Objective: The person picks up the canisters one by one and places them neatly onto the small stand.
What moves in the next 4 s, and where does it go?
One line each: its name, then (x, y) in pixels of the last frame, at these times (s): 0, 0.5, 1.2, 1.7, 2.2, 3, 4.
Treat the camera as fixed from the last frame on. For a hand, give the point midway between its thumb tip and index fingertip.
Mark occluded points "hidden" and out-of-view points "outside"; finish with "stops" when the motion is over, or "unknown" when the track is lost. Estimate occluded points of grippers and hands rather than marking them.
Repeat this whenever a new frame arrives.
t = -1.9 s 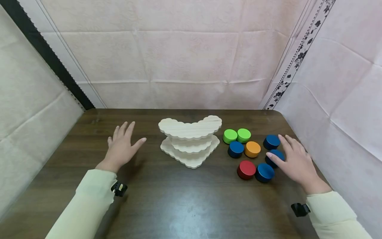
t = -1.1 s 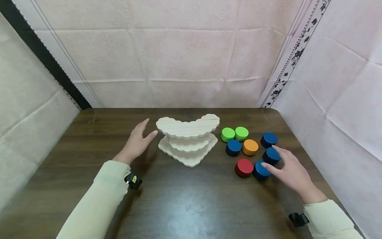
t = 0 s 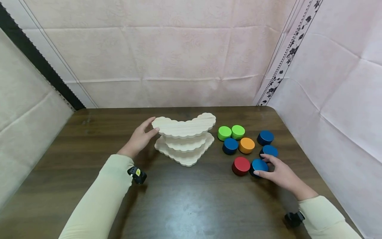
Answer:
blue round canister: (258, 168) (259, 168) (259, 168) (261, 162) (254, 149) (235, 128) (203, 119)
right hand: (257, 163) (256, 166) (258, 169) (260, 162) (254, 150) (235, 130) (202, 121)

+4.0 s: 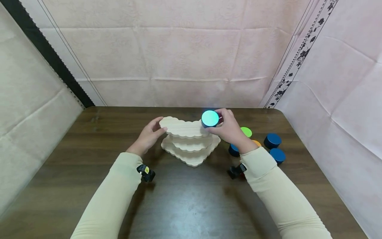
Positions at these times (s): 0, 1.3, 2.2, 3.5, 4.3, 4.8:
blue round canister: (210, 119) (174, 118) (169, 118) stops
right hand: (209, 122) (173, 120) (168, 119) (180, 120) (213, 139) (228, 152)

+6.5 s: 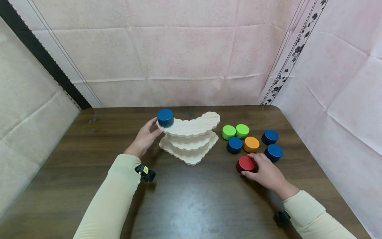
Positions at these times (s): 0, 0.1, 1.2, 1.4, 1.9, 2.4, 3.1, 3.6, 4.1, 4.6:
red round canister: (245, 165) (245, 165) (234, 156) (230, 153) (220, 137) (208, 128) (192, 118) (185, 118) (182, 120) (181, 120)
right hand: (244, 164) (244, 164) (232, 158) (229, 154) (218, 140) (206, 129) (189, 120) (183, 120) (180, 121) (179, 121)

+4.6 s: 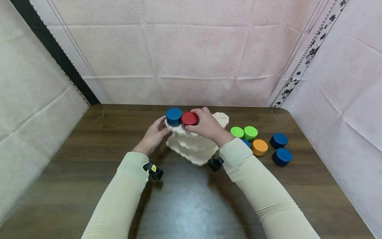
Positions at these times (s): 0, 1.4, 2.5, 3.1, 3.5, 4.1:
right hand: (187, 120) (219, 131) (265, 143) (275, 149) (279, 152) (281, 154)

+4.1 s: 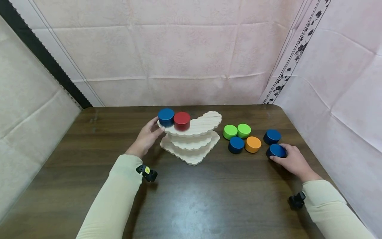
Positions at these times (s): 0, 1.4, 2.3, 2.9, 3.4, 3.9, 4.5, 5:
blue round canister: (276, 151) (259, 134) (228, 120) (212, 119) (203, 119) (201, 120) stops
right hand: (274, 150) (257, 133) (226, 119) (210, 118) (201, 118) (198, 119) (202, 118) (221, 123)

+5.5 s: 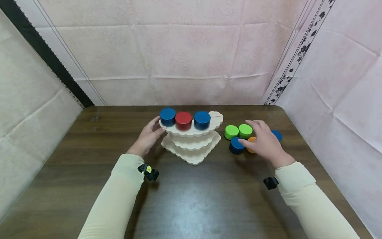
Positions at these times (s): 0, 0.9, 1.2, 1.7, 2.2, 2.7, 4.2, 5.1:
orange round canister: (252, 144) (252, 144) (252, 144) (256, 145) (256, 145) (258, 145) (241, 123) (223, 114)
right hand: (241, 131) (252, 139) (252, 141) (252, 144) (252, 144) (255, 144) (237, 121) (221, 113)

